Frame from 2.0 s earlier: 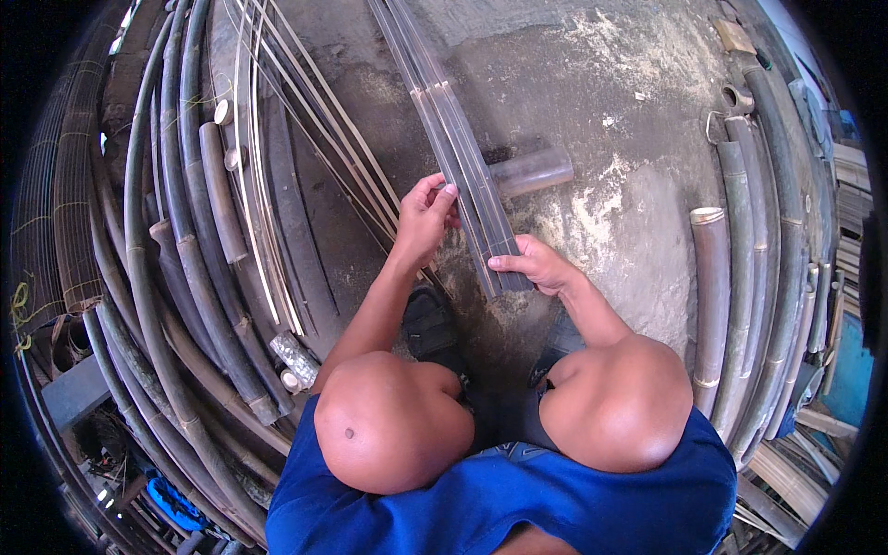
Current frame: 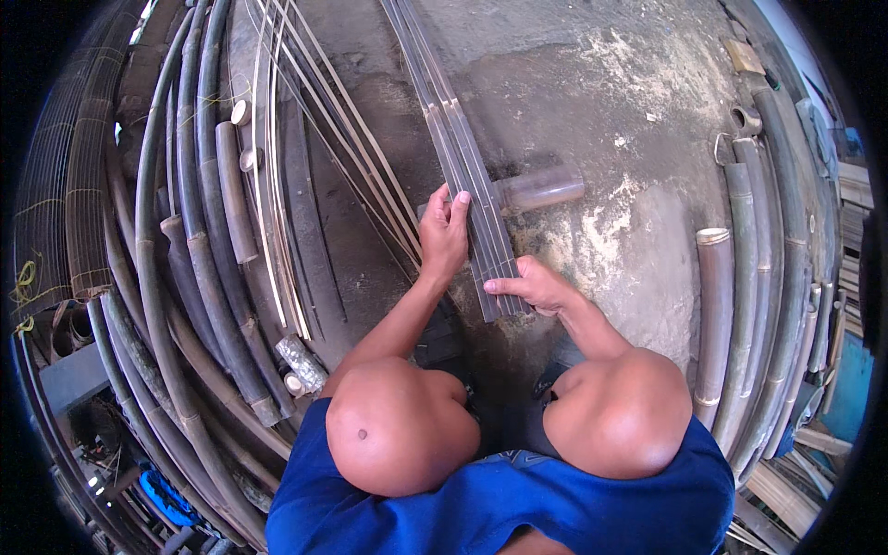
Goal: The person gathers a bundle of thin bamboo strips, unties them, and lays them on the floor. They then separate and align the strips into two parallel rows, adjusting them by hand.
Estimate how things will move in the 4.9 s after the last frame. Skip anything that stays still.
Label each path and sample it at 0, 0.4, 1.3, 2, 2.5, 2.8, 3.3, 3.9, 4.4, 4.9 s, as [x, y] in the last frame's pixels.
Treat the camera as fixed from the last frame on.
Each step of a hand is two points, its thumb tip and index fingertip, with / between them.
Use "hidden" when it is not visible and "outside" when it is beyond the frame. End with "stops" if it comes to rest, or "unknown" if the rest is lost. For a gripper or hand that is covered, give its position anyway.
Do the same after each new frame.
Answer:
bundle of thin bamboo strips: [443, 108] [442, 105] [458, 100] [453, 103] [446, 105] [450, 102] [450, 102] [423, 104] [439, 97] [440, 96]
thin bamboo strip: hidden hidden [343, 137] [416, 111] hidden hidden hidden hidden hidden hidden
thin bamboo strip: hidden hidden hidden hidden hidden [362, 99] [314, 136] hidden hidden hidden
thin bamboo strip: hidden hidden hidden hidden hidden hidden hidden hidden [290, 138] [228, 168]
left hand: [464, 193]/[457, 180] [466, 189]/[463, 178] [397, 201]/[384, 204] [445, 182]/[457, 183] [456, 190]/[467, 185] [385, 166]/[400, 161] [346, 195]/[340, 189] [444, 199]/[435, 191] [308, 203]/[300, 197] [240, 252]/[223, 252]
right hand: [487, 287]/[485, 287] [490, 286]/[488, 283] [514, 270]/[513, 267] [499, 275]/[493, 271] [496, 275]/[492, 275] [503, 273]/[501, 272] [501, 271]/[499, 271] [478, 279]/[475, 280] [487, 272]/[484, 275] [488, 270]/[486, 272]

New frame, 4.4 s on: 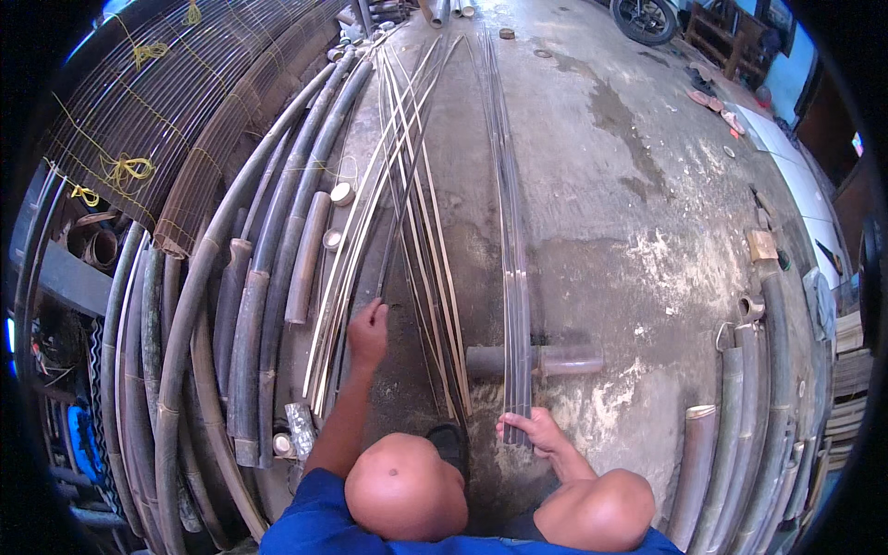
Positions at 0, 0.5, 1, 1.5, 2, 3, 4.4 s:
thin bamboo strip: [390, 247] [321, 238] hidden hidden hidden hidden hidden
thin bamboo strip: hidden hidden [475, 246] [425, 252] hidden hidden hidden
left hand: [382, 307]/[375, 298] [297, 312]/[282, 302] [473, 314]/[480, 319] [443, 311]/[451, 317] [501, 346]/[486, 336] [315, 308]/[310, 308] [473, 332]/[467, 311]

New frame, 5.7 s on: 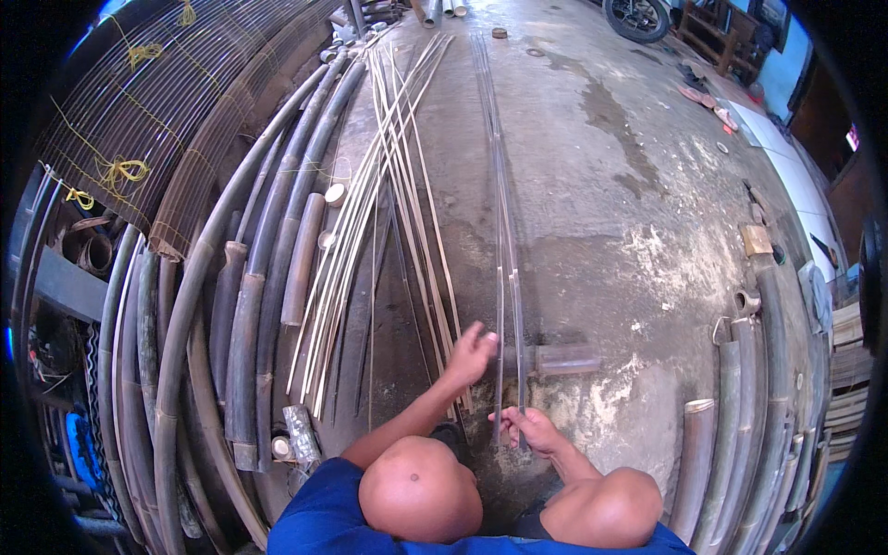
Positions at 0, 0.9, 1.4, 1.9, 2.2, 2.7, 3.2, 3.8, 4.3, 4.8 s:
thin bamboo strip: [499, 268] [331, 238] hidden hidden hidden hidden hidden hidden hidden hidden
thin bamboo strip: hidden hidden [463, 243] [424, 245] hidden hidden hidden hidden hidden hidden
thin bamboo strip: hidden hidden hidden hidden hidden [449, 233] [336, 228] hidden hidden hidden
left hand: [491, 332]/[490, 333] [317, 314]/[298, 303] [468, 304]/[474, 300] [440, 310]/[451, 313] [441, 309]/[448, 307] [449, 299]/[459, 301] [317, 301]/[307, 293] [485, 396]/[521, 339] [604, 511]/[636, 495] [615, 466]/[631, 457]
right hand: [510, 408]/[491, 419] [526, 397]/[499, 413] [512, 407]/[493, 416] [508, 406]/[489, 418] [511, 405]/[492, 416] [495, 424]/[471, 433] [507, 415]/[489, 419] [544, 465]/[545, 464] [549, 473]/[544, 462] [500, 377]/[495, 348]

